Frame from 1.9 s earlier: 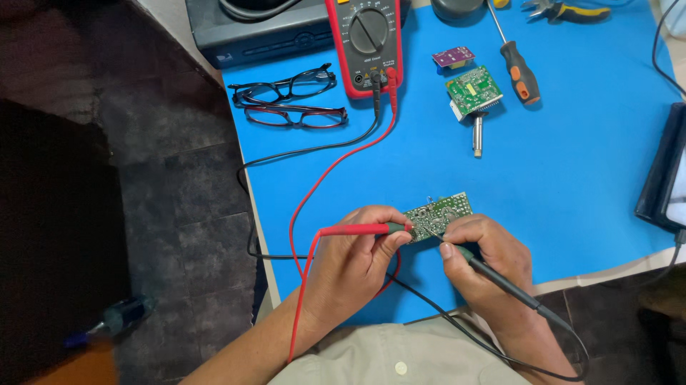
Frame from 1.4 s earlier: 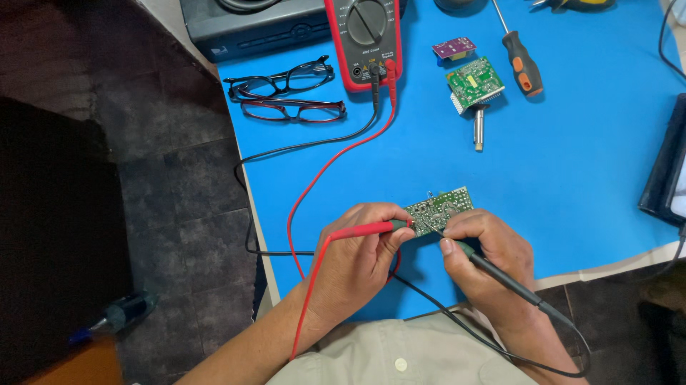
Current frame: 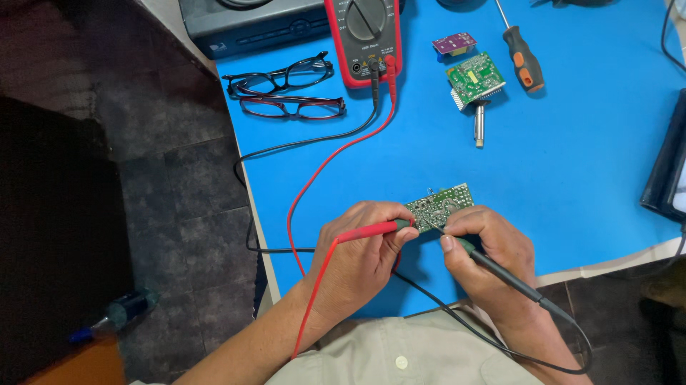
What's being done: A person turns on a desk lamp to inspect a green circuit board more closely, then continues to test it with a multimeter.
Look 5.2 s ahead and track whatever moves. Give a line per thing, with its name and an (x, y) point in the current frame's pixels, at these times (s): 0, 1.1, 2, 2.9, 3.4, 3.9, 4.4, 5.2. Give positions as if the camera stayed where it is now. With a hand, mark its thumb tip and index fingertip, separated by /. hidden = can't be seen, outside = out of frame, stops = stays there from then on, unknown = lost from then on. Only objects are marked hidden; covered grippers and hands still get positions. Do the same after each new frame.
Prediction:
red multimeter probe: (373, 230) (370, 225) (366, 210) (365, 208) stops
left hand: (415, 232)/(410, 218) (413, 228)/(407, 214) (411, 216)/(406, 209) stops

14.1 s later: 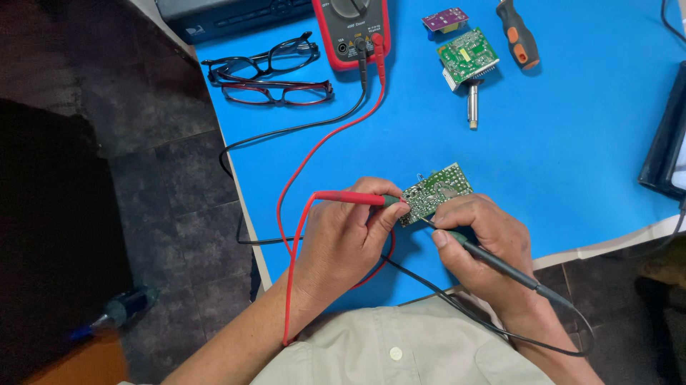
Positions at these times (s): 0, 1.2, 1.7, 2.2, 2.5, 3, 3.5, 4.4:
black multimeter probe: (494, 261) (485, 259) (486, 259) (479, 258) (484, 260) (489, 262) (492, 259) (496, 248)
right hand: (435, 229)/(438, 225) (431, 227)/(436, 219) (432, 226)/(435, 221) (426, 228)/(431, 220) (428, 227)/(431, 222) (431, 228)/(434, 226) (434, 225)/(439, 224) (444, 214)/(446, 206)

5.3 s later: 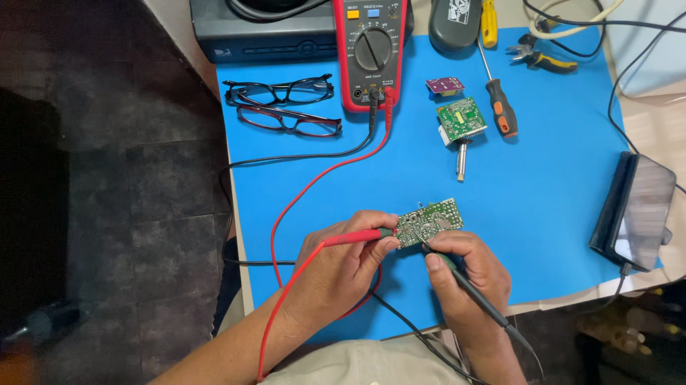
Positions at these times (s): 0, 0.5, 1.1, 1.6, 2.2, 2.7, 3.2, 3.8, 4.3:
red multimeter probe: (357, 236) (358, 239) (355, 225) (346, 219) (353, 259) (330, 314) (348, 262) (428, 227) (426, 185)
black multimeter probe: (475, 294) (476, 293) (473, 285) (481, 285) (495, 282) (482, 293) (484, 283) (558, 256) (471, 120)
long rectangular green circuit board: (428, 222) (428, 222) (428, 222) (428, 222) (428, 222) (428, 222) (428, 222) (446, 185) (440, 149)
black and orange screwdriver: (498, 102) (498, 102) (498, 102) (498, 102) (498, 102) (498, 102) (498, 102) (498, 102) (488, 50)
left hand: (395, 241)/(393, 223) (397, 241)/(394, 223) (395, 235)/(393, 226) (386, 231)/(385, 222) (390, 251)/(394, 241) (360, 292)/(371, 283) (388, 244)/(401, 226) (423, 191)/(432, 187) (408, 154)/(424, 148)
right hand: (433, 255)/(433, 245) (434, 253)/(433, 245) (434, 247)/(433, 242) (439, 245)/(437, 242) (456, 243)/(451, 236) (442, 252)/(440, 245) (447, 247)/(443, 236) (520, 199)/(507, 191) (449, 112)/(465, 85)

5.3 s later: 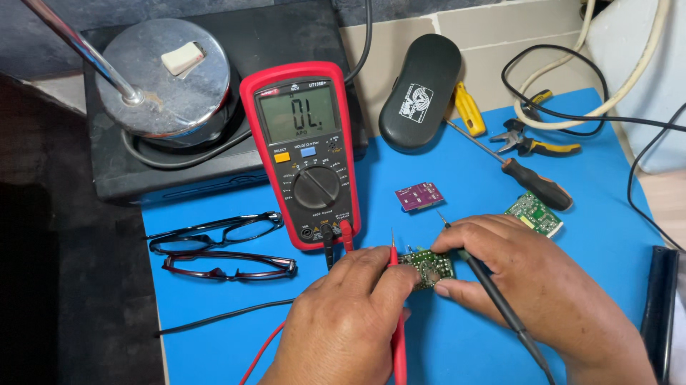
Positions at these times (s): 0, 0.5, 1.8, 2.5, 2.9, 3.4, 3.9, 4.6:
red multimeter probe: (398, 321) (396, 320) (412, 338) (332, 374) outside (329, 361) (325, 341) (330, 341)
black multimeter probe: (493, 291) (489, 296) (537, 248) (430, 353) (472, 332) outside outside outside
long rectangular green circuit board: (416, 271) (417, 270) (422, 274) (428, 249) stops
square green circuit board: (533, 218) (533, 218) (532, 231) (412, 325) (419, 323) (410, 326) stops
left hand: (396, 312)/(410, 276) (384, 294)/(408, 271) (416, 281)/(430, 266) (370, 322)/(360, 304) (379, 344)/(375, 329) (372, 335)/(377, 314) (375, 347)/(372, 329) (378, 345)/(376, 327)
right hand: (437, 291)/(436, 251) (436, 295)/(434, 252) (529, 262)/(533, 220) (434, 355)/(401, 313) (445, 324)/(446, 282) (480, 356)/(471, 292) (432, 347)/(438, 328) (425, 349)/(429, 344)

